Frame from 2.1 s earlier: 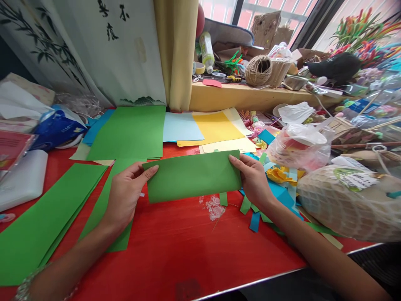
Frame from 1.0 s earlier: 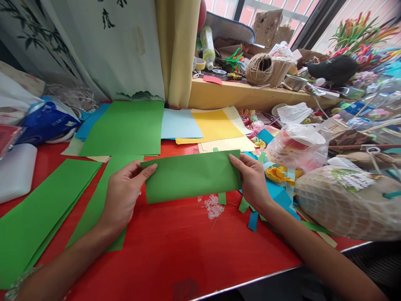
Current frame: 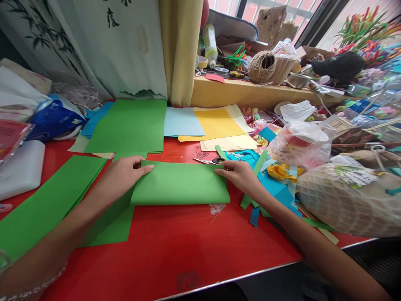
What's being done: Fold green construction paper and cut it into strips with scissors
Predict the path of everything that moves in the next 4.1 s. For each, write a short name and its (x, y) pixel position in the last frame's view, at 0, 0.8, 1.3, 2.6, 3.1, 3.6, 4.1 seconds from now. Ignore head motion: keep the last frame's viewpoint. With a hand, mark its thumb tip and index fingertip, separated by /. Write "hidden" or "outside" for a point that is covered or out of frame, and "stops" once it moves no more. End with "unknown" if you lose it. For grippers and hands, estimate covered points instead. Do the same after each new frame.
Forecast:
green construction paper sheet: (182, 183) (180, 179) (174, 178) (167, 200) (174, 205) (169, 202) (169, 202)
right hand: (215, 169)/(219, 174) (219, 163)/(219, 167) (221, 164)/(221, 168) (214, 170)/(213, 178) (214, 179)/(211, 184) (213, 180)/(211, 185) (215, 186)/(209, 177)

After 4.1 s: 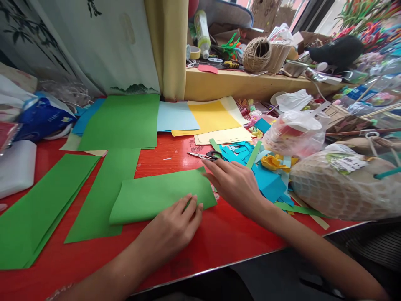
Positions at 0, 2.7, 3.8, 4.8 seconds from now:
green construction paper sheet: (162, 196) (165, 234) (182, 217) (176, 211)
green construction paper sheet: (103, 196) (175, 189) hidden hidden
right hand: (206, 178)/(202, 170) (195, 238)/(184, 204) (187, 187)/(191, 157) (179, 174)/(174, 176)

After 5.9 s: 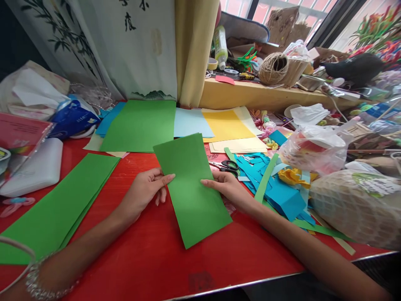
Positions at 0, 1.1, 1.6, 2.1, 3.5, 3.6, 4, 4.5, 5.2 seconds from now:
green construction paper sheet: (191, 188) (175, 161) (156, 146) (143, 137) (140, 129) (140, 128) (138, 128) (176, 159) (193, 178)
black-handled scissors: (226, 166) (223, 167) (217, 165) (217, 167) (216, 188) (216, 188) (216, 189) (223, 173) (225, 175)
left hand: (176, 176)/(169, 183) (173, 172)/(172, 173) (162, 165)/(162, 164) (153, 158)/(150, 155) (156, 161)/(153, 160) (156, 161)/(153, 160) (155, 160)/(153, 156) (171, 173)/(172, 172) (184, 187)/(186, 181)
right hand: (203, 182)/(195, 178) (229, 170)/(224, 162) (224, 166)/(218, 156) (216, 184)/(207, 165) (205, 196)/(199, 189) (205, 198)/(199, 190) (205, 198)/(200, 191) (212, 177)/(209, 168) (210, 183)/(209, 168)

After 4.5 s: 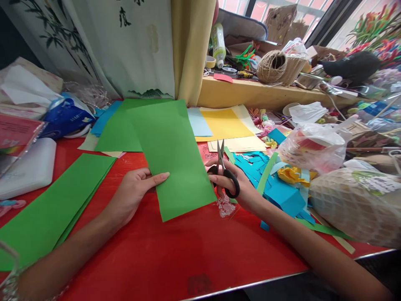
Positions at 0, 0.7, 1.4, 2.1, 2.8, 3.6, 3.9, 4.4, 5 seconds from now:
green construction paper sheet: (174, 159) (191, 177) (175, 169) (157, 155) (145, 144) (148, 146) (147, 146) (144, 143) (143, 142)
black-handled scissors: (222, 172) (224, 175) (218, 178) (220, 177) (216, 196) (217, 195) (216, 195) (215, 195) (213, 196)
left hand: (169, 173)/(169, 172) (181, 187)/(184, 181) (174, 180)/(176, 176) (162, 170)/(162, 168) (155, 165)/(154, 159) (157, 168)/(156, 163) (158, 168)/(158, 165) (157, 167)/(156, 165) (156, 167)/(154, 166)
right hand: (211, 177)/(208, 167) (209, 183)/(207, 167) (206, 188)/(202, 172) (209, 184)/(203, 175) (201, 204)/(201, 207) (201, 203)/(202, 206) (201, 204)/(203, 208) stops

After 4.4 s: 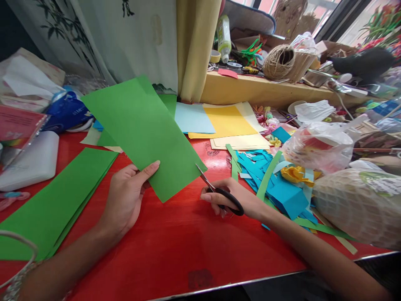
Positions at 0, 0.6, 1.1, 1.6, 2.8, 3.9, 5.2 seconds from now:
green construction paper sheet: (147, 137) (146, 136) (151, 137) (154, 140) (161, 144) (171, 154) (181, 165)
left hand: (160, 163)/(159, 160) (159, 163)/(157, 161) (163, 165)/(159, 165) (165, 166)/(162, 166) (168, 169)/(167, 171) (175, 176)/(176, 177) (183, 183)/(185, 181)
right hand: (202, 198)/(208, 206) (202, 200)/(207, 206) (200, 199)/(211, 208) (198, 198)/(211, 208) (197, 197)/(211, 206) (198, 193)/(214, 208) (199, 190)/(212, 201)

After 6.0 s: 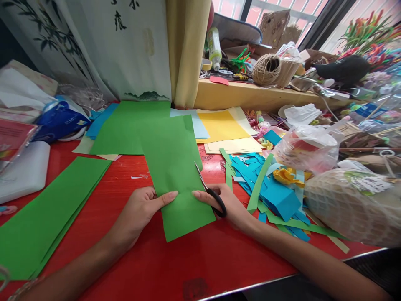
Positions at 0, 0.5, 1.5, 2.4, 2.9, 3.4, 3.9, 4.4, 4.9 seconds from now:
green construction paper sheet: (177, 176) (180, 179) (170, 172) (185, 219) (170, 199) (162, 190) (163, 190) (175, 205) (176, 206)
black-handled scissors: (211, 193) (212, 193) (234, 168) (219, 180) (216, 192) (217, 198) (215, 200) (209, 201) (208, 202)
left hand: (178, 193)/(182, 191) (181, 198)/(184, 195) (172, 186)/(176, 185) (183, 195)/(185, 190) (169, 183)/(169, 176) (163, 179)/(159, 165) (166, 184)/(164, 174) (175, 191)/(173, 179) (176, 192)/(176, 186)
right hand: (193, 195)/(211, 204) (195, 195)/(206, 205) (218, 166)/(216, 166) (200, 190)/(206, 175) (203, 201)/(207, 205) (205, 208)/(217, 213) (200, 210)/(211, 219) (192, 208)/(204, 216) (189, 208)/(197, 215)

